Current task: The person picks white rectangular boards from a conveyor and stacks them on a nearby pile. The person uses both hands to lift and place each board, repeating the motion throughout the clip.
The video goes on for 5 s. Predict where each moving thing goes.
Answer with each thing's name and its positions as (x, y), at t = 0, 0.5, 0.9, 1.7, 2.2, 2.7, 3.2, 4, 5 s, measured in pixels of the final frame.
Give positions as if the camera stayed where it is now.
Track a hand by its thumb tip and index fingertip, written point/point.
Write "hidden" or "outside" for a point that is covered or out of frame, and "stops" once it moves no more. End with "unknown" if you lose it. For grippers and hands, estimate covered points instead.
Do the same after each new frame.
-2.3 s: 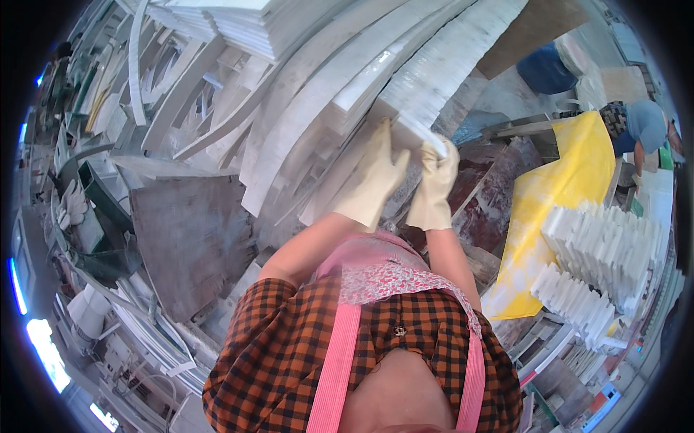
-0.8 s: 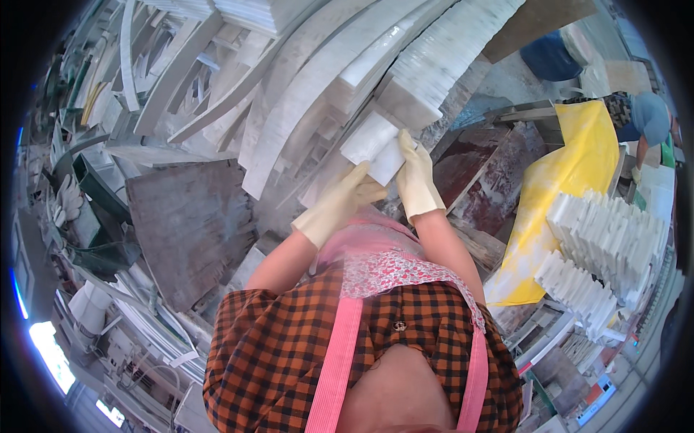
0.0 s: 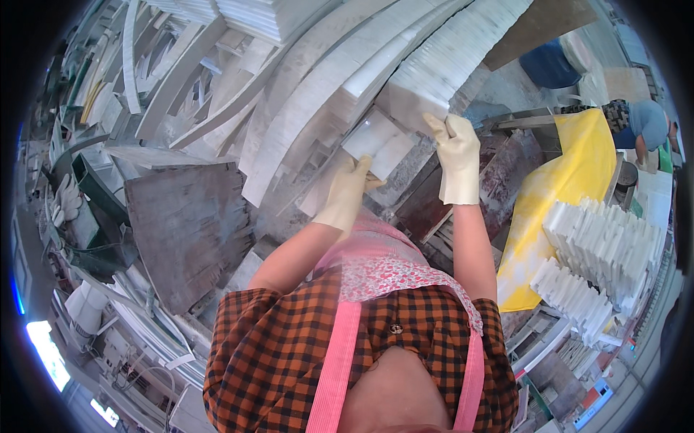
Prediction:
white square marble board: (415, 109) (399, 145) (387, 142) (386, 134) (383, 136) stops
left hand: (367, 154)/(370, 159) (372, 159)/(375, 160) (373, 167)/(369, 179) (359, 179)/(359, 191) (365, 149)/(373, 163) (361, 147)/(368, 163) (349, 153)/(349, 166) (340, 156)/(346, 161) (375, 196)/(377, 204)
right hand: (427, 116)/(442, 127) (422, 144)/(410, 146) (402, 147)/(400, 173) (414, 151)/(406, 170) (405, 163)/(406, 133) (398, 140)/(404, 137) (447, 134)/(443, 125) (452, 90)/(448, 90) (491, 187)/(474, 175)

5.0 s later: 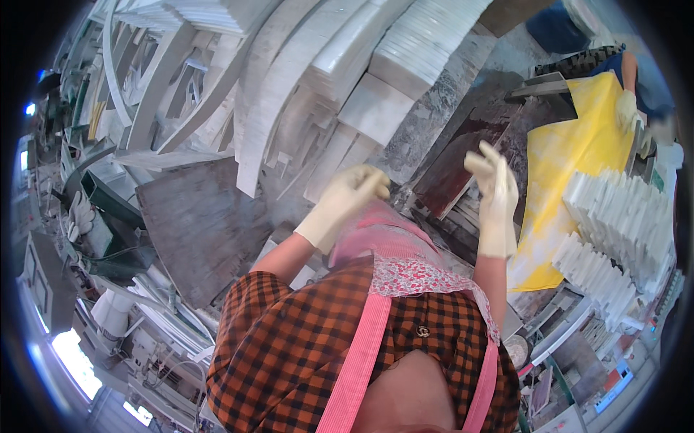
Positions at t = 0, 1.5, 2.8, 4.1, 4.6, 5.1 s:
left hand: (379, 174)/(383, 182) (519, 308)/(517, 302) (522, 321)/(520, 315) (537, 277)/(531, 255) (531, 267)/(527, 248) (522, 260)/(521, 248)
right hand: (503, 158)/(484, 145) (499, 360)/(503, 360) (537, 346)/(552, 341) (535, 305)/(548, 290) (545, 340)/(551, 339) (548, 331)/(556, 330)

